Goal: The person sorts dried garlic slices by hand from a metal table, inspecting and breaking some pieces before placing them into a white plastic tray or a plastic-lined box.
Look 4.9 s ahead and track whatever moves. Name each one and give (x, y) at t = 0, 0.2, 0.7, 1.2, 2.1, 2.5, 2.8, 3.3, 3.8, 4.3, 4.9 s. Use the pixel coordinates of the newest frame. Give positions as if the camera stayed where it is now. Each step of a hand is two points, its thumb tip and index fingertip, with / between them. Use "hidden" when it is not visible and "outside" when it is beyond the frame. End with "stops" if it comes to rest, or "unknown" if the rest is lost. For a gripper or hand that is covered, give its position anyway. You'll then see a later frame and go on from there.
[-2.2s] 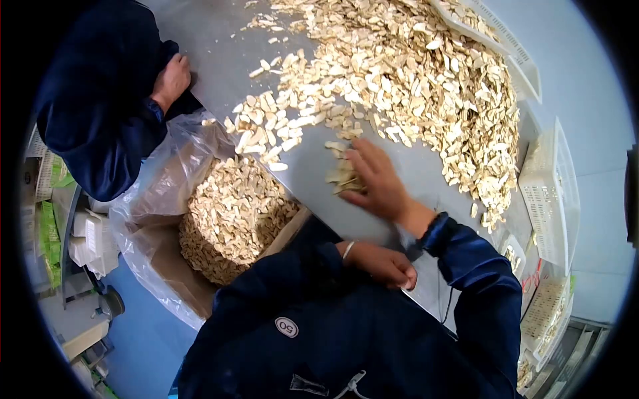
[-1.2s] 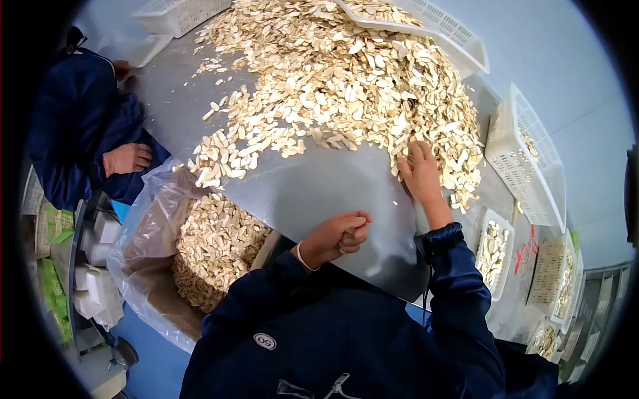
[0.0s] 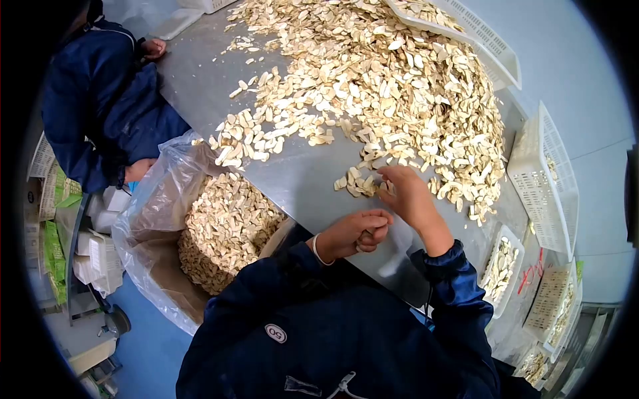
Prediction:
small clump of dried garlic slices: (361, 183) (349, 178) stops
dried garlic slice: hidden (393, 172) (394, 172) (404, 181) hidden hidden hidden hidden hidden hidden hidden
dried garlic slice: hidden hidden hidden hidden hidden hidden (360, 166) (341, 194) (341, 194) (355, 194) hidden
left hand: (384, 219)/(391, 223) (384, 219)/(391, 223) (383, 219)/(390, 222) (382, 215)/(391, 222) (376, 201)/(388, 213) (383, 219)/(387, 234) (381, 218)/(383, 233) (379, 213)/(384, 227) (379, 212)/(383, 227) (382, 226)/(382, 240) (376, 213)/(384, 218)
right hand: (384, 192)/(382, 171) (398, 188)/(399, 162) (398, 176)/(400, 170) (407, 183)/(401, 183) (389, 198)/(390, 193) (366, 184)/(361, 167) (370, 169)/(371, 158) (378, 185)/(384, 183) (393, 186)/(394, 183) (370, 196)/(372, 190) (378, 177)/(377, 160)

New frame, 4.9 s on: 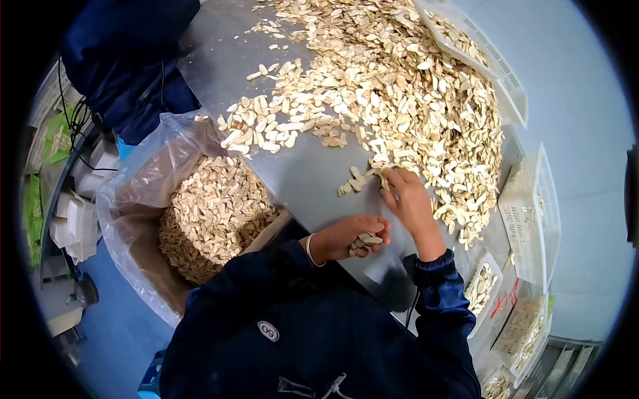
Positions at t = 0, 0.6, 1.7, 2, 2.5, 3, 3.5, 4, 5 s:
dried garlic slice: (384, 182) (391, 195) (382, 215) (383, 215) (391, 229) (389, 218) (386, 222) (382, 217) (396, 218)
left hand: (382, 225)/(387, 231) (379, 215)/(381, 218) (386, 216)/(384, 234) (384, 216)/(384, 235) (386, 219)/(387, 233) (386, 216)/(387, 227) (385, 216)/(382, 231) (387, 218)/(383, 232) (396, 222)/(393, 232)
right hand: (386, 190)/(389, 173) (397, 199)/(396, 194) (390, 229)/(391, 220) (391, 230)/(390, 220) (389, 230)/(389, 219) (394, 227)/(395, 219) (391, 229)/(391, 220) (394, 229)/(392, 220) (407, 230)/(406, 222)

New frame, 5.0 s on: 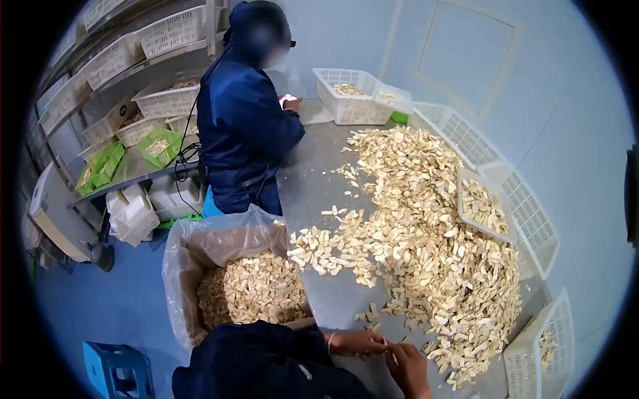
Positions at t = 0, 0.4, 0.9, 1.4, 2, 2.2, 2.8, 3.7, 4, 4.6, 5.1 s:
handful of dried garlic slices: hidden hidden hidden hidden hidden hidden hidden (374, 335) (366, 342) (364, 343) (353, 308)
left hand: (386, 347)/(382, 354) (390, 354)/(384, 359) (390, 355)/(385, 361) (388, 355)/(386, 361) (388, 355)/(385, 361) (388, 355)/(385, 361) (390, 350)/(390, 353) (388, 340)/(380, 345) (384, 339)/(383, 344) (381, 336)/(388, 333) (360, 285)/(374, 297)
right hand: (389, 352)/(390, 347) (391, 358)/(394, 352) (389, 359)/(392, 351) (388, 358)/(392, 351) (389, 359)/(393, 351) (388, 358)/(393, 352) (398, 352)/(402, 345) (407, 340)/(412, 334) (408, 325)/(414, 320) (379, 297)/(385, 295) (388, 299)/(391, 302)

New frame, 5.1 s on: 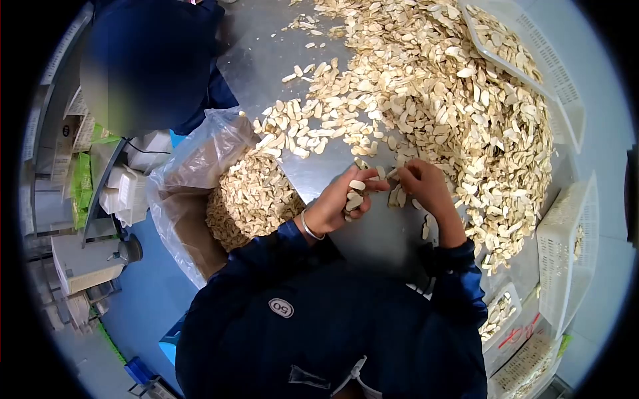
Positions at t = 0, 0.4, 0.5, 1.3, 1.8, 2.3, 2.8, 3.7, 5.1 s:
handful of dried garlic slices: (354, 198) (369, 216) (374, 219) (376, 223) (374, 222) (376, 220) stops
dried garlic slice: hidden hidden hidden (409, 165) (401, 176) hidden hidden hidden hidden
left hand: (354, 165)/(379, 174) (373, 186)/(392, 197) (382, 192)/(398, 204) (388, 202)/(400, 210) (387, 200)/(398, 208) (388, 200)/(399, 209) (391, 201)/(399, 210) (394, 200)/(404, 208) (395, 200)/(407, 210)
right hand: (399, 173)/(404, 175) (517, 122)/(506, 118) (504, 127)/(496, 125) (411, 174)/(420, 173) (406, 184)/(409, 183) (449, 166)/(452, 160) (455, 162)/(455, 155) (475, 78)/(462, 75) (451, 195)/(457, 181)

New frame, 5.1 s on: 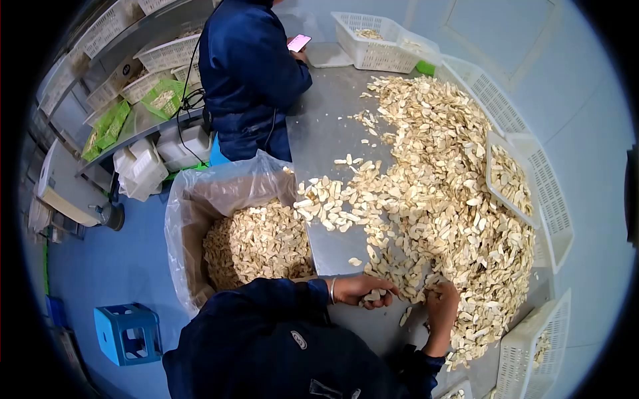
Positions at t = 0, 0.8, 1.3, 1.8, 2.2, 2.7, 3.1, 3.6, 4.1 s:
right hand: (433, 295)/(441, 284) (433, 303)/(439, 294) (421, 282)/(426, 272) stops

